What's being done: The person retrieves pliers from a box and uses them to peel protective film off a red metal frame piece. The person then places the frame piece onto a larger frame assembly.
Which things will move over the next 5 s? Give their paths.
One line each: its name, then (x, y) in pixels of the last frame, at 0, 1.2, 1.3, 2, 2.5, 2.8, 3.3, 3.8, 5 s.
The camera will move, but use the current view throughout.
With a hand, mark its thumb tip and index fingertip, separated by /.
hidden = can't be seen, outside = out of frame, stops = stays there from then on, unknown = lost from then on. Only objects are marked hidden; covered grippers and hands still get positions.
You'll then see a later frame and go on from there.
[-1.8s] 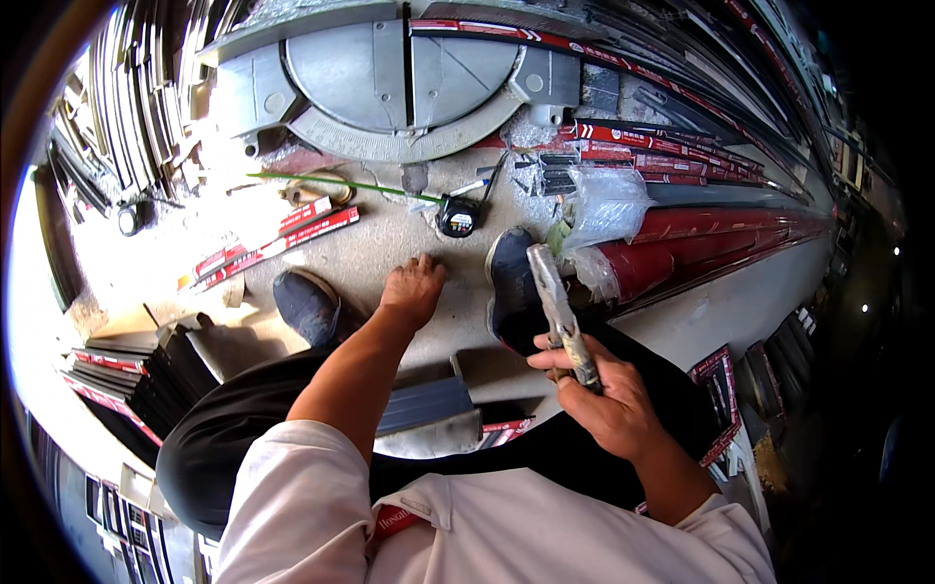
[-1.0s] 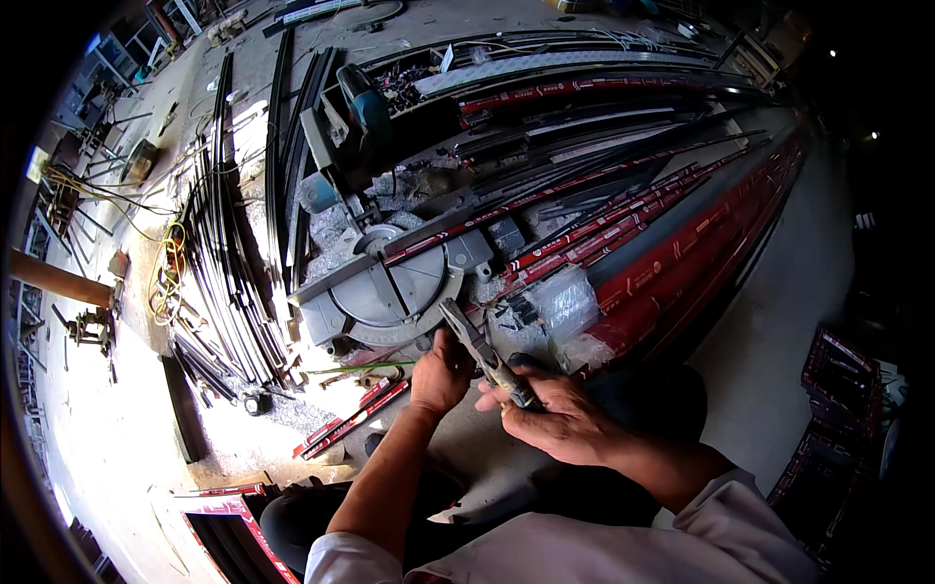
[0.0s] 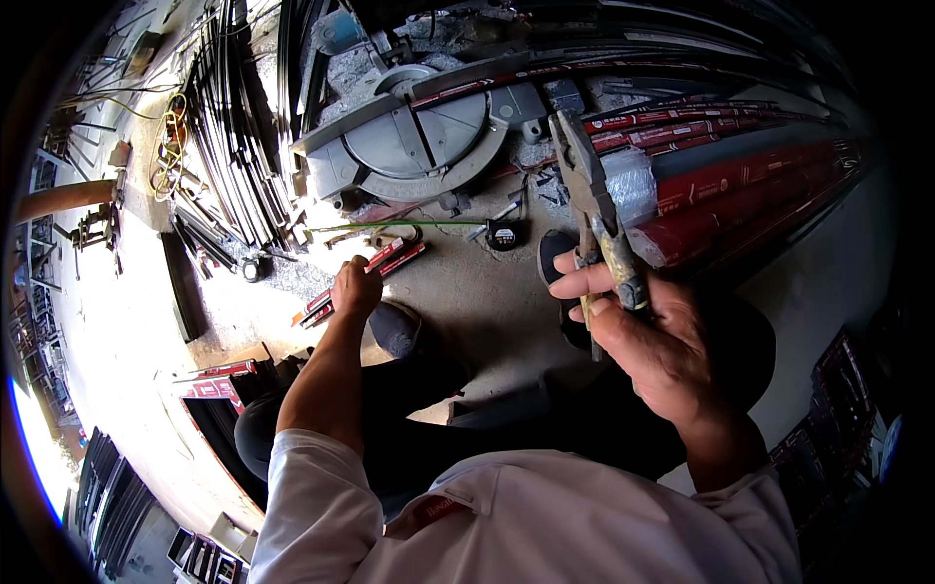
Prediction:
metal pliers with worn handles: (599, 222) (565, 220) (557, 220) (492, 303) (436, 343) (427, 345) (434, 354) (467, 348) (477, 378)
short black frame strip with red film: (383, 273) (365, 293) (378, 277) (349, 289) (349, 264) (341, 273) (346, 299) (371, 307) (392, 345)
left hand: (373, 270)/(365, 265) (392, 279)/(391, 267) (400, 269)/(399, 255) (384, 266)/(383, 233) (422, 274)/(408, 214) (426, 282)/(426, 241) (433, 281)/(422, 244) (428, 314)/(421, 249) (448, 351)/(439, 297)
right hand: (594, 308)/(568, 285) (562, 299)/(539, 285) (561, 300)/(538, 286) (529, 393)/(483, 374) (506, 437)/(448, 419) (500, 444)/(464, 442) (495, 446)/(472, 447) (527, 424)/(500, 403) (516, 437)/(472, 426)

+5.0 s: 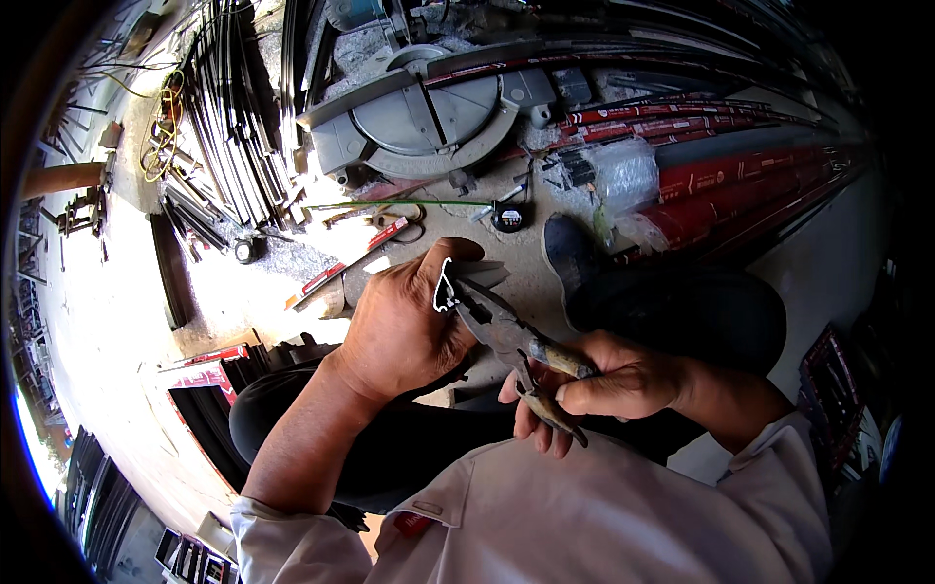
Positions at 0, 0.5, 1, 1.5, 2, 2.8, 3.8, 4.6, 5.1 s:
metal pliers with worn handles: (514, 342) (529, 360) (514, 347) (517, 330) (506, 326) (506, 331) (516, 345) (515, 280) (521, 266)
short black frame strip with red film: (450, 288) (459, 321) (446, 287) (438, 258) (434, 256) (441, 266) (440, 271) (437, 275) (452, 288)
left hand: (481, 314)/(476, 255) (482, 343)/(479, 289) (474, 311)/(477, 275) (444, 268)/(454, 245) (469, 288)/(469, 252) (446, 299)/(452, 247) (466, 298)/(473, 268) (445, 270)/(448, 268) (475, 283)/(460, 280)
right hand: (559, 401)/(506, 394) (591, 416)/(548, 424) (564, 410)/(508, 398) (570, 401)/(505, 378) (561, 397)/(492, 372) (555, 399)/(490, 371) (562, 412)/(498, 397) (535, 341)/(505, 308) (547, 314)/(528, 232)

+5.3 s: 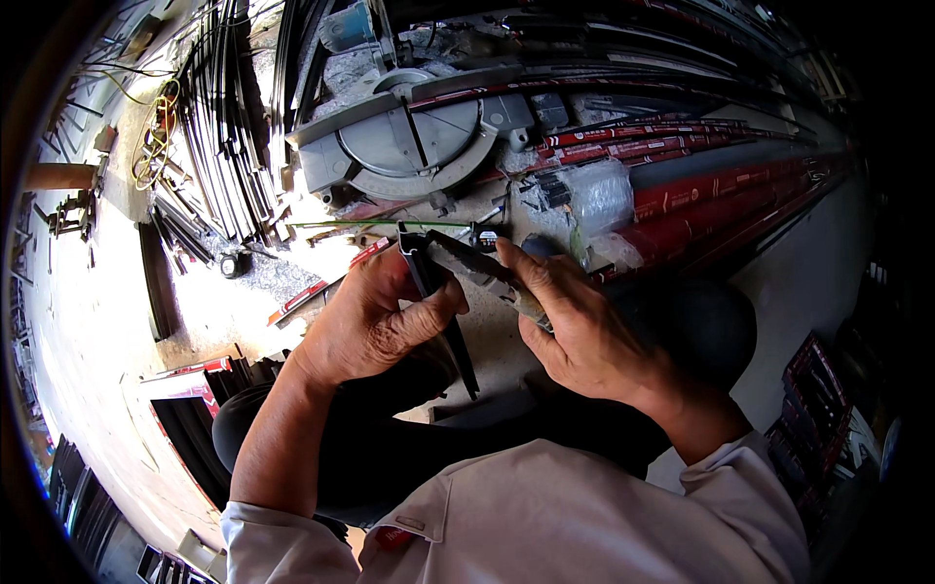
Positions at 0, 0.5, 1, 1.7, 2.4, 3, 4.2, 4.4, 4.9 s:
metal pliers with worn handles: (497, 280) (504, 284) (504, 277) (512, 272) (516, 264) (521, 265) (543, 267) (544, 269) (541, 261)
short black frame strip with red film: (437, 299) (447, 306) (437, 303) (443, 300) (413, 287) (420, 283) (435, 279) stops
left hand: (463, 297)/(458, 282) (466, 324)/(475, 280) (464, 305)/(461, 288) (467, 294)/(457, 289) (436, 277)/(436, 278) (452, 282)/(456, 280) (466, 284)/(456, 292) (470, 283)/(463, 291) (468, 279)/(465, 275)
right hand: (523, 320)/(508, 235) (527, 322)/(518, 247) (524, 313)/(514, 236) (538, 308)/(521, 239) (536, 307)/(527, 234) (544, 300)/(535, 221) (564, 295)/(560, 235) (568, 295)/(571, 252) (581, 289)/(577, 254)

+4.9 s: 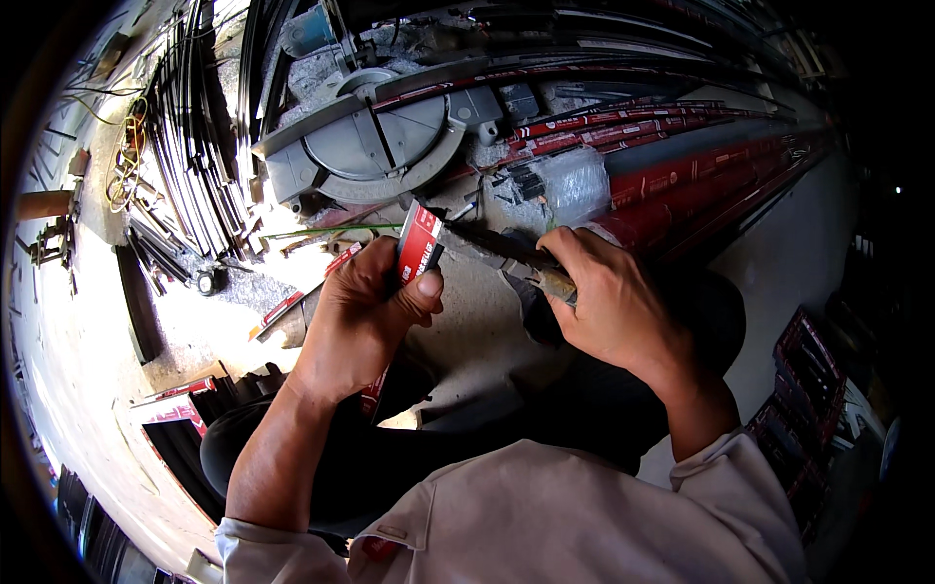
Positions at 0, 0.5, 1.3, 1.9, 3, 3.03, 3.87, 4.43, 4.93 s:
metal pliers with worn handles: (514, 261) (503, 237) (502, 215) (495, 227) (505, 244) (507, 239) (485, 263) (475, 260) (470, 268)
short black frame strip with red film: (405, 285) (395, 276) (368, 273) (377, 283) (316, 260) (313, 258) (315, 288) (320, 274) (321, 275)
left hand: (436, 287)/(433, 284) (431, 259)/(425, 264) (367, 221)/(393, 230) (394, 238)/(404, 236) (345, 178)/(355, 215) (339, 174)/(351, 211) (350, 248)/(365, 262) (352, 236)/(369, 251) (359, 239)/(357, 256)
right hand: (557, 288)/(551, 251) (556, 270)/(552, 239) (514, 251)/(522, 245) (506, 264)/(509, 251) (502, 274)/(495, 272) (504, 271)/(494, 268) (496, 303)/(500, 270) (480, 308)/(500, 304) (476, 315)/(490, 300)

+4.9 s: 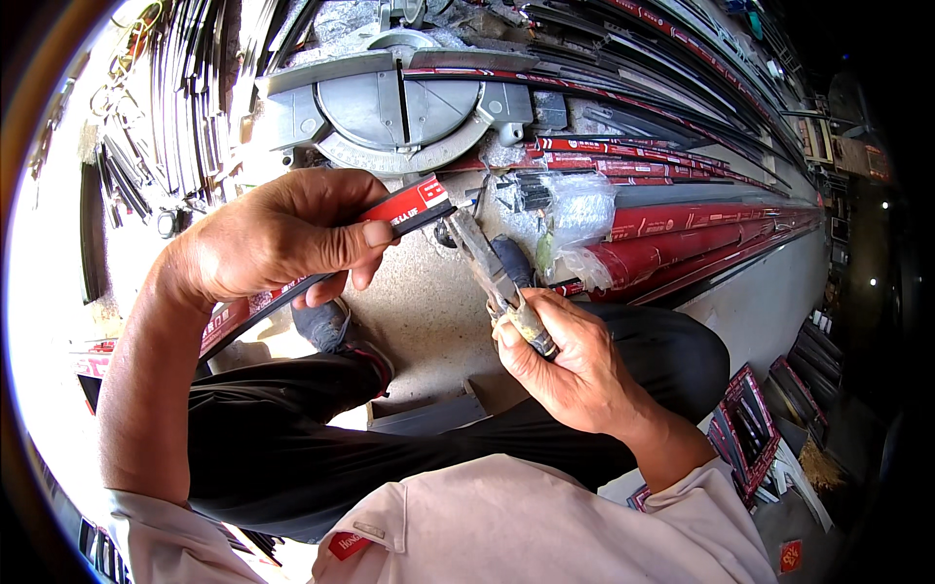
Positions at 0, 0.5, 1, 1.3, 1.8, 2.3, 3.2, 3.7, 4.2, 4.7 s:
short black frame strip with red film: (333, 263) (332, 265) (329, 268) (333, 271) (357, 268) (379, 254) (340, 255) (325, 250) (323, 270) (316, 291)
left hand: (398, 231)/(381, 247) (408, 235)/(387, 249) (415, 243)/(389, 255) (419, 244)/(391, 258) (433, 253)/(399, 264) (424, 258)/(396, 267) (410, 231)/(402, 236) (396, 233)/(378, 216) (346, 273)/(335, 264) (336, 224)/(323, 214)
right hand: (501, 343)/(512, 325) (501, 337)/(512, 320) (497, 332)/(513, 321) (500, 331)/(520, 318) (503, 332)/(509, 314) (507, 331)/(517, 318) (500, 315)/(498, 283) (501, 320)/(498, 290) (495, 326)/(494, 296) (502, 320)/(495, 293)

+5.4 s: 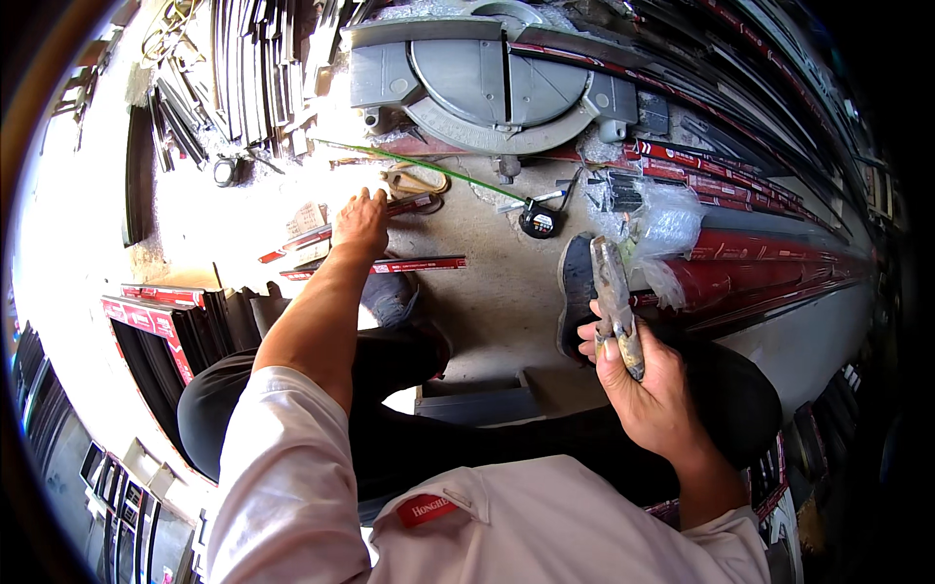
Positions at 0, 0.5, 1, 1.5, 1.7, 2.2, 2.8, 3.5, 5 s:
metal pliers with worn handles: (615, 308) (617, 308) (679, 302) (683, 292) (686, 293) (680, 276) (671, 294) (656, 294) (659, 317)
short black frame strip with red film and QR code: (351, 226) (385, 185) (416, 173) (393, 270) (446, 266) (563, 292) (555, 274) (596, 328) (603, 337)
left hand: (371, 222)/(377, 205) (410, 174)/(406, 168) (470, 188)/(485, 177) (506, 300)/(527, 284) (506, 292)/(531, 270) (502, 271)/(553, 264) (533, 273)/(543, 257) (575, 289)/(556, 272) (587, 262)/(562, 290)
right hand: (603, 346)/(597, 319) (605, 353)/(600, 322) (666, 339)/(643, 294) (678, 326)/(648, 278) (676, 322)/(650, 277) (657, 333)/(638, 293) (658, 345)/(640, 338) (639, 351)/(627, 314) (643, 371)/(635, 329)

